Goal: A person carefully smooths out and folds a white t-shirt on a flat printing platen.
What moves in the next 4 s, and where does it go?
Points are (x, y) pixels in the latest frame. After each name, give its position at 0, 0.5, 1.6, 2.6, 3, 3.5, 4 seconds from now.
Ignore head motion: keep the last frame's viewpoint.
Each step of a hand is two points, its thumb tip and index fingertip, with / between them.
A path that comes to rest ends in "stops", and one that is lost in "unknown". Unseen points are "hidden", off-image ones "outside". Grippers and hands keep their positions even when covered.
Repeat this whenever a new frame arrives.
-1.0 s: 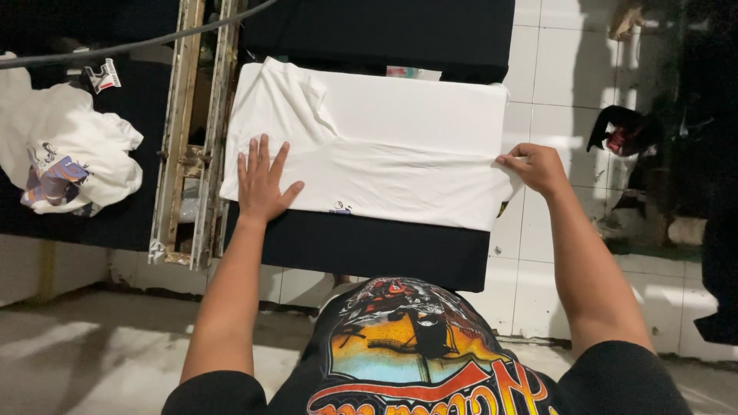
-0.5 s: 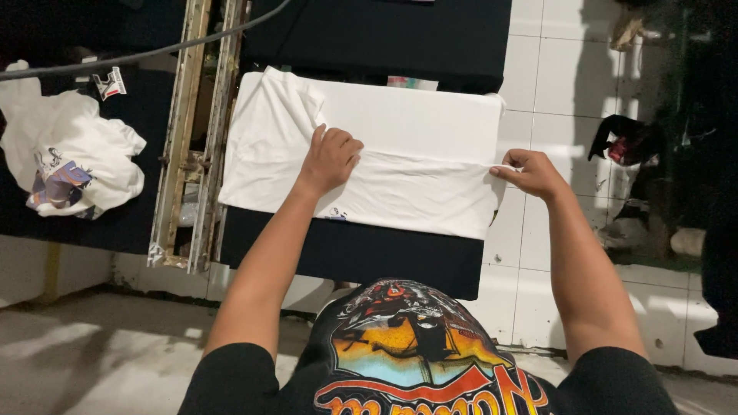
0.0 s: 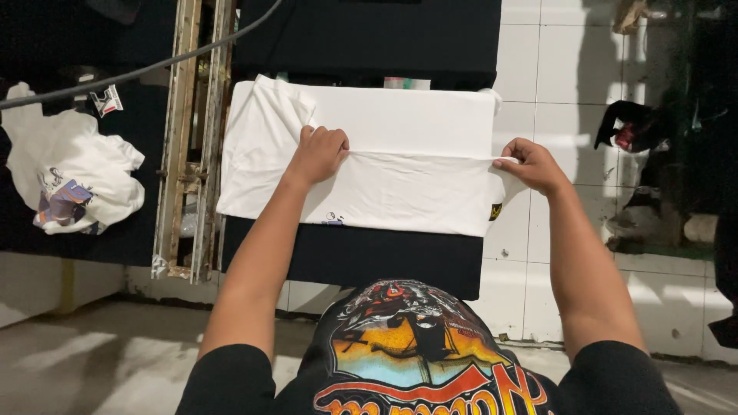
left hand: (346, 153)/(343, 149) (358, 160)/(353, 150) (367, 161)/(360, 155) (426, 153)/(421, 152) (426, 150)/(422, 150) (419, 148)/(421, 144) (463, 216)/(460, 171)
right hand: (496, 166)/(503, 159) (502, 171)/(499, 157) (512, 189)/(520, 160) (510, 192)/(526, 160) (512, 187)/(529, 156) (501, 189)/(514, 159) (493, 196)/(500, 174)

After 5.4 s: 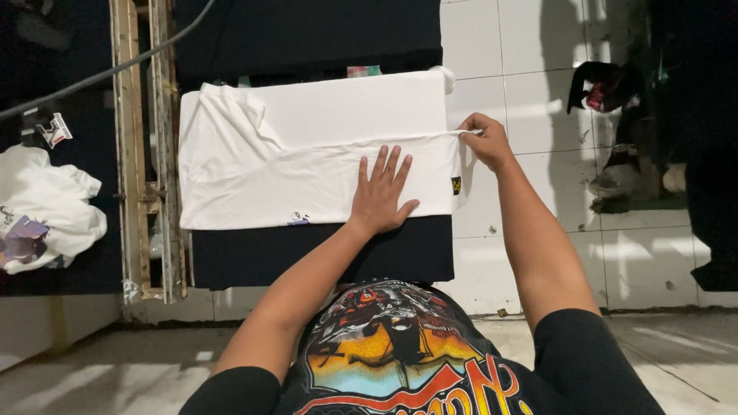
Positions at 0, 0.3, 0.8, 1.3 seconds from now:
left hand: (419, 202)/(410, 157) (407, 186)/(401, 149) (377, 141)/(372, 140) (373, 152)/(379, 142)
right hand: (463, 136)/(461, 132) (461, 131)/(463, 127) (469, 126)/(474, 121) (430, 151)/(443, 124)

